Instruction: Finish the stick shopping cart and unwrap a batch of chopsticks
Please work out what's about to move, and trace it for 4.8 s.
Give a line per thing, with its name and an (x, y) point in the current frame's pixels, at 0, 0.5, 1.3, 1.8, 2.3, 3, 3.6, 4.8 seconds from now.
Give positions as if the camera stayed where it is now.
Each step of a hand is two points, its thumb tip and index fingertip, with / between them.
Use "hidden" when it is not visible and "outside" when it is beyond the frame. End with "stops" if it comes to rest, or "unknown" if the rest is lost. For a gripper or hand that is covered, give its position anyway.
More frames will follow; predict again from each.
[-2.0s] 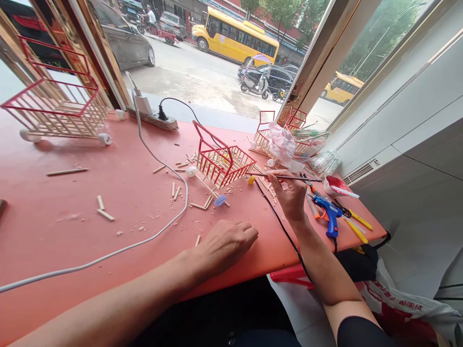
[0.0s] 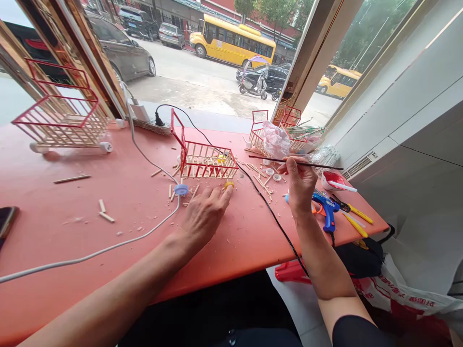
stick shopping cart with colored wheels: (205, 162) (207, 162) (201, 175) (200, 179) (197, 177) (214, 177) (223, 177) (226, 168)
thin dark paintbrush: (295, 162) (298, 162) (298, 164) (297, 164) (296, 163) (302, 162) (301, 166) (294, 225)
left hand: (219, 200)/(229, 186) (222, 195)/(231, 186) (202, 218)/(220, 214) (197, 230)/(213, 223) (168, 196)/(162, 194) (187, 179)/(191, 175) (197, 176)/(197, 172) (199, 182)/(194, 181)
right hand: (291, 155)/(284, 161) (293, 155)/(287, 160) (291, 156)/(286, 162) (289, 157)/(284, 163) (289, 157)/(284, 161) (295, 155)/(289, 160) (294, 160)/(286, 163) (262, 214)/(256, 216)

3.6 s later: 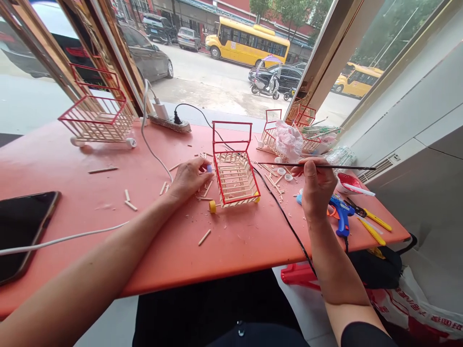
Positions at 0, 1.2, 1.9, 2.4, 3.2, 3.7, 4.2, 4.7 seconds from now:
stick shopping cart with colored wheels: (234, 174) (238, 166) stops
thin dark paintbrush: (315, 166) (307, 224) (291, 219) (280, 224) (292, 232) (293, 226) (289, 225) (293, 228)
left hand: (210, 173)/(210, 169) (212, 178)/(207, 178) stops
right hand: (308, 159)/(300, 163) (275, 212)/(269, 213) (269, 205)/(264, 205) (264, 211)/(259, 212) (276, 216)/(268, 214) (274, 211)/(268, 210) stops

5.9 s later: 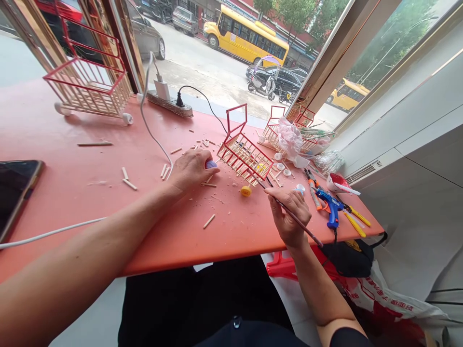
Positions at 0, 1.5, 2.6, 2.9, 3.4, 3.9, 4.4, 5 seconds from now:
thin dark paintbrush: (287, 210) (295, 216) (295, 219) (292, 222) (289, 222) (287, 223) (298, 227) (300, 228)
right hand: (271, 195)/(265, 193) (279, 202)/(274, 199) (282, 205)/(276, 201) (278, 208)/(271, 203) (278, 210)/(271, 207) (275, 211)/(269, 208) (284, 212)/(277, 208) (285, 210)/(278, 206)

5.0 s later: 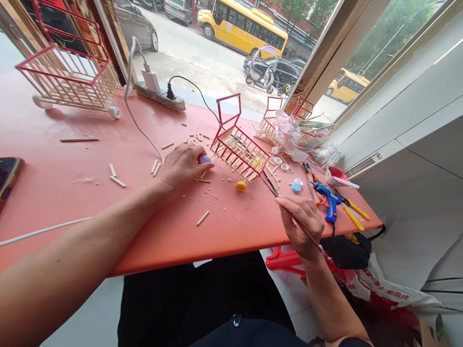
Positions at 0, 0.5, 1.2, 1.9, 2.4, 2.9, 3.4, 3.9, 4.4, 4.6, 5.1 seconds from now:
stick shopping cart with colored wheels: (239, 149) (239, 150) (238, 150) (238, 150) (238, 150) (236, 149) (227, 144) stops
thin dark paintbrush: (297, 223) (294, 221) (292, 218) (295, 216) (298, 212) (287, 213) (276, 207) (269, 204) (268, 202) (278, 196) (339, 182)
left hand: (210, 163)/(202, 164) (210, 163)/(202, 165) (210, 163)/(202, 164) (211, 161)/(201, 160) (226, 173)/(227, 166) (220, 168)/(223, 160) (208, 162)/(207, 151) (209, 164)/(206, 152) (211, 163)/(208, 152) (212, 163)/(208, 152) (207, 157)/(205, 147)
right hand: (281, 205)/(274, 201) (279, 206)/(272, 202) (280, 206)/(273, 204) (283, 205)/(276, 201) (286, 203)/(280, 200) (275, 204)/(269, 203) (264, 198)/(256, 196) (258, 195)/(249, 192) (258, 193)/(248, 192) (266, 188)/(257, 188) (322, 172)/(311, 172)

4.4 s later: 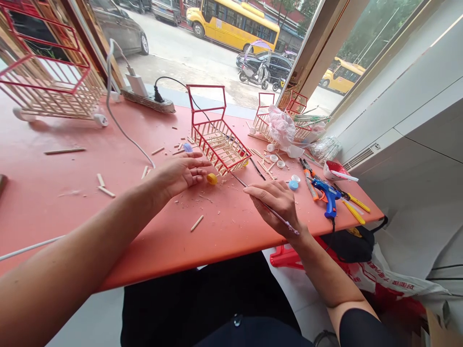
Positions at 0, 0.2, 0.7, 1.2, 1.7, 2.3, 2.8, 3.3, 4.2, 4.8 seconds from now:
thin dark paintbrush: (263, 202) (273, 196) (336, 177) (353, 169) (362, 165) (380, 169) (368, 171) (376, 178) (277, 170) (270, 168)
left hand: (204, 165)/(200, 153) (204, 165)/(200, 153) (199, 160)/(197, 149) (194, 154)/(195, 147) (194, 154)/(195, 147) (189, 154)/(194, 148) (189, 153)/(195, 148) (188, 152)/(195, 148) (189, 152)/(194, 148) (192, 150)/(195, 149)
right hand: (252, 194)/(242, 193) (260, 188)/(251, 189) (317, 167)/(306, 169) unknown

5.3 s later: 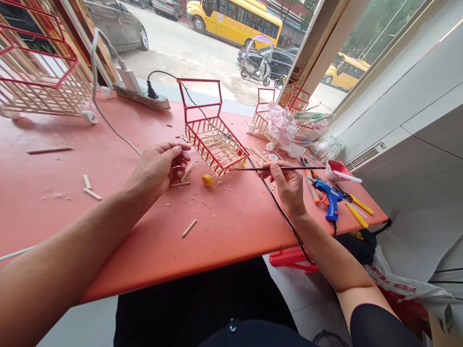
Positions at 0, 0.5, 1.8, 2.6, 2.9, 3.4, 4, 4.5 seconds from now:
thin dark paintbrush: (276, 169) (277, 188) (274, 194) (268, 199) (273, 197) (272, 201) (269, 203) (275, 202)
right hand: (271, 161)/(262, 169) (265, 183)/(255, 184) (259, 188)/(252, 187) (256, 192)/(247, 190) (260, 188)/(250, 187) (260, 192)/(250, 192) (258, 194)/(247, 192) (263, 191)/(252, 192)

